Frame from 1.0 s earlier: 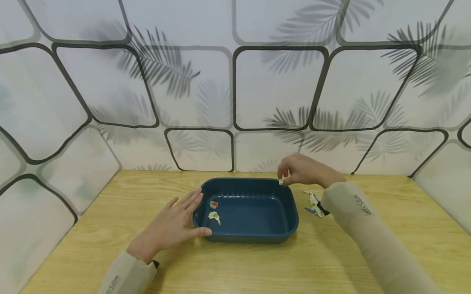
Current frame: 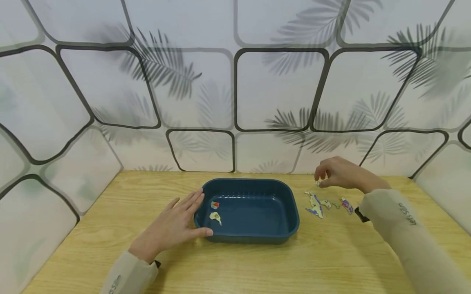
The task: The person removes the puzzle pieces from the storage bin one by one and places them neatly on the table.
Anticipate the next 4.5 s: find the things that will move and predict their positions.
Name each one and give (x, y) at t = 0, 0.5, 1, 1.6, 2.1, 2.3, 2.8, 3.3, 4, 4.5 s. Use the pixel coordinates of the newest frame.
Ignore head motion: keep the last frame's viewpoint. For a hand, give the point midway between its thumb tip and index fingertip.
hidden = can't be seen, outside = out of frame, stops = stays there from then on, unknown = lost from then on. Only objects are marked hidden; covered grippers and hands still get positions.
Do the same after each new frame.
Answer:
small pale green puzzle piece: (318, 184) (336, 185) (355, 191) (367, 199) (371, 203) stops
right hand: (316, 185) (334, 187) (352, 192) (365, 200) (371, 205) (372, 205) (357, 189) (325, 178) (282, 174) (255, 178)

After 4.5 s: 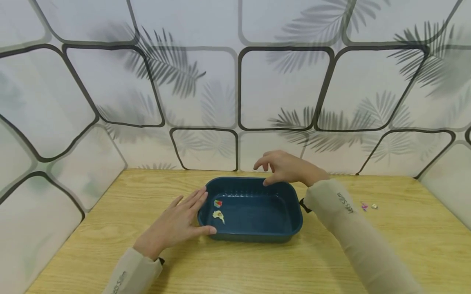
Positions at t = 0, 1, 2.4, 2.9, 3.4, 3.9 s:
curved pale yellow puzzle piece: (219, 216) (219, 216) (218, 215) (219, 215) (219, 215) (226, 204)
right hand: (259, 177) (228, 202) (219, 219) (218, 217) (219, 217) (225, 208)

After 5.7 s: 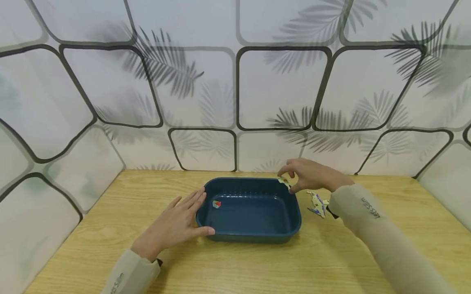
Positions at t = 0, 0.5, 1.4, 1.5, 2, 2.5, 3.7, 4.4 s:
curved pale yellow puzzle piece: (285, 181) (300, 180) (331, 182) (334, 182) (352, 185) (371, 193) (378, 203) (378, 203)
right hand: (282, 185) (297, 185) (328, 186) (332, 186) (351, 189) (369, 198) (345, 176) (301, 170)

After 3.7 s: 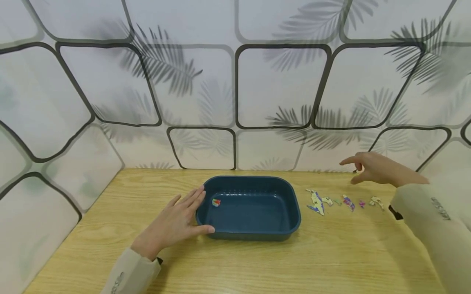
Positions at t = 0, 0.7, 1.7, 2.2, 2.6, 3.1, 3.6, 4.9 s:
right hand: (344, 174) (300, 168) (258, 175) (241, 183) (229, 189) (221, 197) (215, 202) (219, 202)

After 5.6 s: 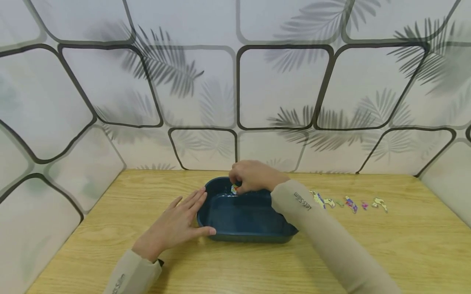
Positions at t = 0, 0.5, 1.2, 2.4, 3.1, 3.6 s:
red and blue puzzle piece: (234, 189) (248, 184) (269, 182) (311, 180) (329, 182) (345, 186)
right hand: (236, 190) (249, 185) (270, 183) (310, 181) (327, 185) (341, 186)

